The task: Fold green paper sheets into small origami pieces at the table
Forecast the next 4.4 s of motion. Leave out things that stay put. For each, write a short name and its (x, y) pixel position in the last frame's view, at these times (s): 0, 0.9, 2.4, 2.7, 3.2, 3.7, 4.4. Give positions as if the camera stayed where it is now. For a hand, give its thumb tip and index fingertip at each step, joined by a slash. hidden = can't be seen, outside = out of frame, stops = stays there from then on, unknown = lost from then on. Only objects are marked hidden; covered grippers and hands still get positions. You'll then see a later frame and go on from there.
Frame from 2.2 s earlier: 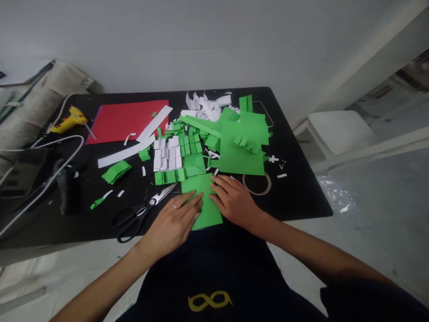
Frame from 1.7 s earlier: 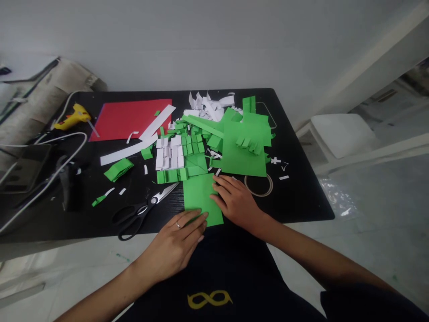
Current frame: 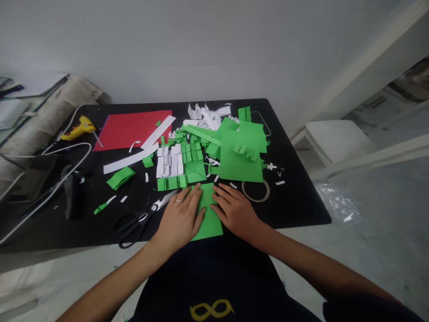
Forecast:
green paper sheet: (204, 212) (203, 212) (204, 214) (203, 213) (203, 212) (201, 209) (206, 201)
left hand: (203, 208)/(204, 191) (200, 218)/(206, 210) (199, 206)/(206, 201) (200, 223)/(208, 219) (203, 245)/(213, 243) (186, 223)/(194, 221) (190, 204)/(190, 201)
right hand: (212, 205)/(209, 196) (208, 203)/(202, 202) (207, 197)/(196, 194) (207, 197)/(197, 194) (208, 198)/(197, 193) (200, 247)/(196, 217) (226, 191)/(230, 190)

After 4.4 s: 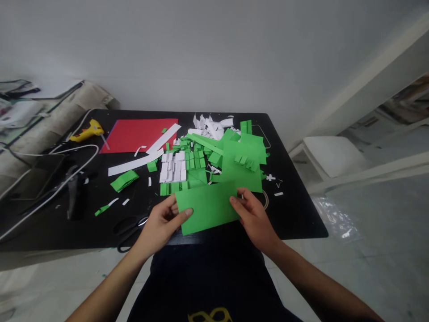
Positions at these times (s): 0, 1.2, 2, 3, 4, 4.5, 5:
green paper sheet: (208, 207) (215, 218) (217, 225) (215, 225) stops
left hand: (192, 210)/(192, 207) (192, 207)/(195, 193) (199, 208)/(199, 196) (199, 205)/(200, 195) (198, 204)/(199, 195) (199, 203)/(198, 194) (194, 204)/(193, 196)
right hand: (227, 199)/(231, 198) (204, 208)/(201, 215) (208, 196)/(210, 197) (203, 202)/(210, 195) (207, 193)/(211, 196) (208, 191)/(211, 198) (203, 200)/(206, 206)

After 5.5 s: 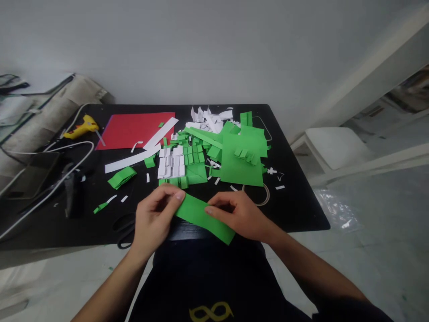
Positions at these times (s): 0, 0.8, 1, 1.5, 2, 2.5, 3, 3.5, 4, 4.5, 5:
green paper sheet: (203, 216) (198, 216) (198, 213) (199, 220) (199, 221) (199, 222) (197, 224) (213, 208) (214, 208) (215, 209) (208, 206)
left hand: (183, 193)/(183, 198) (196, 203)/(197, 207) (189, 199)/(191, 204) (192, 195)/(192, 199) (192, 194)/(192, 198) (192, 193)/(191, 195) (197, 195)/(195, 198) (199, 208)/(199, 213) (201, 210)/(198, 202) (220, 219)/(209, 200) (213, 213)/(209, 192)
right hand: (204, 210)/(203, 214) (208, 202)/(211, 199) (208, 198)/(214, 192) (204, 203)/(208, 200) (205, 202)/(208, 198) (205, 202)/(207, 199) (205, 203)/(209, 200) (222, 182)/(223, 185) (222, 182)/(225, 186) (219, 185)/(229, 193) (208, 208)/(217, 193)

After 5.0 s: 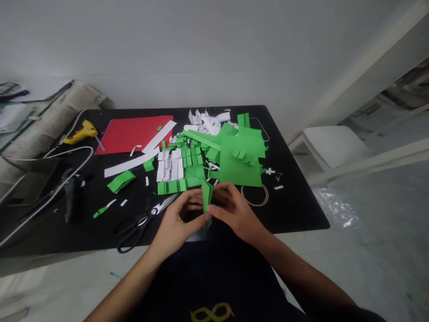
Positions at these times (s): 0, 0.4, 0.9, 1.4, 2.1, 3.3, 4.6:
green paper sheet: (207, 208) (204, 210) (208, 212) (208, 218) (209, 217) (208, 219) (204, 220)
left hand: (212, 215)/(208, 193) (210, 211)/(200, 199) (205, 210)/(197, 208) (203, 210)/(201, 210) (190, 207)/(204, 211) (197, 203)/(196, 197) (194, 204)/(192, 204)
right hand: (206, 210)/(215, 195) (208, 208)/(214, 188) (207, 210)/(209, 194) (209, 213)/(209, 197) (225, 201)/(215, 205) (207, 203)/(207, 199) (210, 203)/(221, 202)

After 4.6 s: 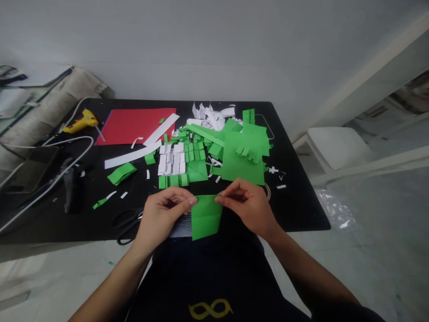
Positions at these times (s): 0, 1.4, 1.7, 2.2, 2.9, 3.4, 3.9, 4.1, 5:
green paper sheet: (206, 216) (207, 227) (203, 220) (201, 223) (206, 219) (205, 216) (206, 207) (206, 205) (210, 201)
left hand: (196, 199)/(193, 200) (201, 202)/(201, 198) (196, 194)/(194, 199) (197, 204)/(193, 210) (197, 201)/(193, 209) (195, 198)/(190, 206) (191, 191)/(193, 197) (190, 192)/(197, 193) (187, 219)/(200, 189)
right hand: (213, 200)/(223, 198) (203, 205)/(202, 211) (206, 208)/(203, 212) (213, 213)/(212, 218) (207, 206)/(207, 209) (217, 202)/(215, 203) (228, 210)/(215, 197) (227, 208)/(215, 198) (221, 203)/(216, 188)

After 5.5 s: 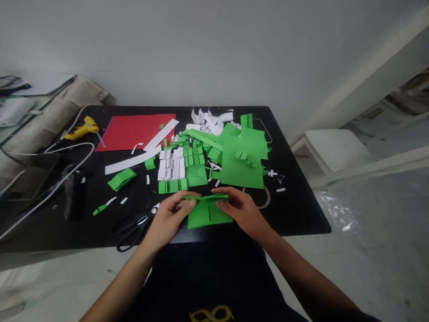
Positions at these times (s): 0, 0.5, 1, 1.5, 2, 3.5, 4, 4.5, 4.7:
green paper sheet: (208, 209) (208, 213) (208, 215) (211, 212) (211, 212) (210, 222) (198, 223) (205, 232) (198, 227)
left hand: (196, 200)/(195, 205) (205, 205)/(200, 201) (205, 205)/(202, 201) (201, 202)/(197, 200) (203, 203)/(200, 203) (193, 207)/(201, 200) (198, 207)/(196, 210) (203, 212)/(203, 217) (195, 208)/(194, 212)
right hand: (214, 202)/(211, 193) (207, 210)/(208, 200) (210, 208)/(214, 198) (213, 202)/(215, 192) (212, 205)/(212, 195) (211, 214)/(209, 205) (213, 210)/(215, 213) (212, 218)/(212, 220) (220, 213)/(223, 215)

